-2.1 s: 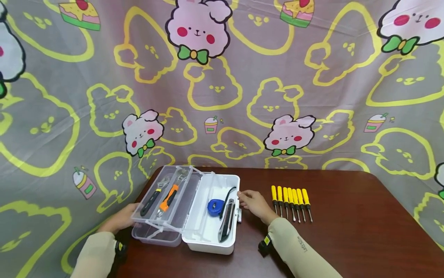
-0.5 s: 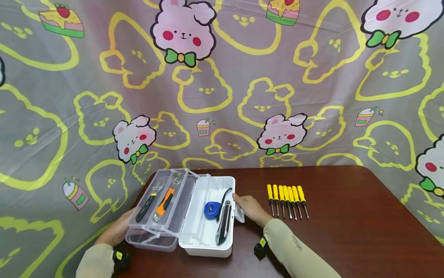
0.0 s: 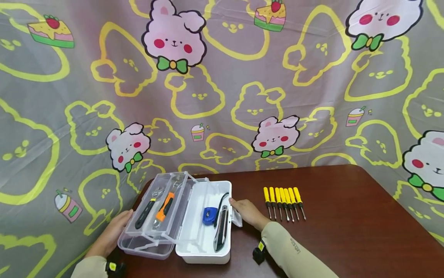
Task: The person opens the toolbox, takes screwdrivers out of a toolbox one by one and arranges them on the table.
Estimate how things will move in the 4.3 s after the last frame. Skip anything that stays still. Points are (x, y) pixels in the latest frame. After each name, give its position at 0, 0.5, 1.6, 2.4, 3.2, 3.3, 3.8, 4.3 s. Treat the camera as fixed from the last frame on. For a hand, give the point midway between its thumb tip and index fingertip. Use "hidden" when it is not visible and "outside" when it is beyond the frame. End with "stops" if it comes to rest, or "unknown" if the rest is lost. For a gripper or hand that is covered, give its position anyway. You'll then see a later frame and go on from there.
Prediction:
white toolbox with clear lid: (182, 216) (182, 215) (186, 215) (189, 215) (197, 214) stops
left hand: (135, 213) (132, 210) (136, 208) (149, 204) (173, 202) (178, 203) (199, 210) (210, 216)

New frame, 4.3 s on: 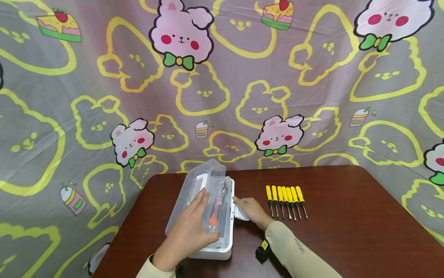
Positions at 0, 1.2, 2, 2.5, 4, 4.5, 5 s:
left hand: (215, 213) (231, 229) (233, 231) (233, 231) (233, 236) (233, 238) (228, 228)
right hand: (235, 205) (238, 206) (244, 203) (239, 198) (233, 203) stops

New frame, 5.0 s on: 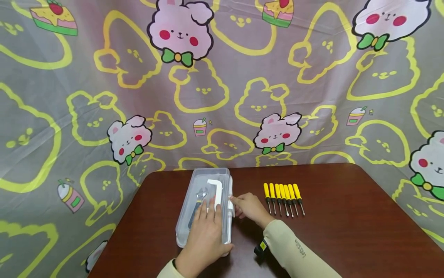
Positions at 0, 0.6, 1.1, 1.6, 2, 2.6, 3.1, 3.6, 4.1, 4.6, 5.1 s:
left hand: (227, 226) (227, 226) (226, 223) (198, 222) (178, 224) (182, 236) (184, 237) (182, 233) (177, 228) (174, 223) (170, 217)
right hand: (230, 203) (229, 203) (229, 203) (232, 185) (225, 170) (220, 166) (220, 168) (223, 169) (226, 170) (228, 173) (231, 176)

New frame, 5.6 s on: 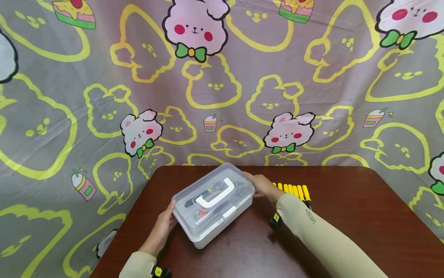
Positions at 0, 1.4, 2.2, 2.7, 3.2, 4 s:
white toolbox with clear lid: (214, 203) (219, 200) (221, 199) (223, 197) stops
left hand: (177, 203) (182, 191) (189, 183) (194, 177) (198, 175) (194, 185)
right hand: (243, 178) (251, 189) (254, 195) (257, 199) (261, 201) (263, 201)

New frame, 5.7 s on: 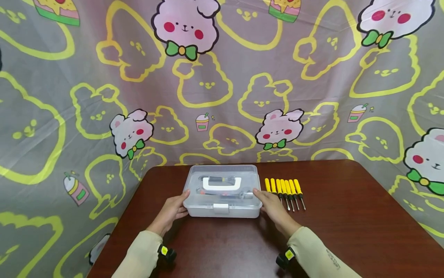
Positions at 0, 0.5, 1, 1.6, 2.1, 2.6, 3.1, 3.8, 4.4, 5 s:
white toolbox with clear lid: (223, 191) (223, 186) (224, 183) (225, 179) (225, 176) (226, 175) (225, 173) (225, 170) stops
left hand: (188, 195) (189, 190) (191, 187) (193, 183) (192, 179) (193, 177) (194, 175) (194, 173) stops
right hand: (255, 191) (254, 186) (255, 181) (255, 177) (255, 174) (254, 172) (253, 170) (254, 167) stops

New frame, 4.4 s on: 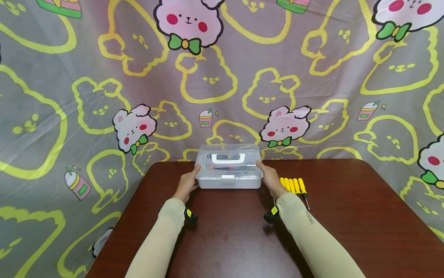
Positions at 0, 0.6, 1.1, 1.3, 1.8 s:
right hand: (258, 164) (258, 163) (258, 163) (259, 164) (272, 168)

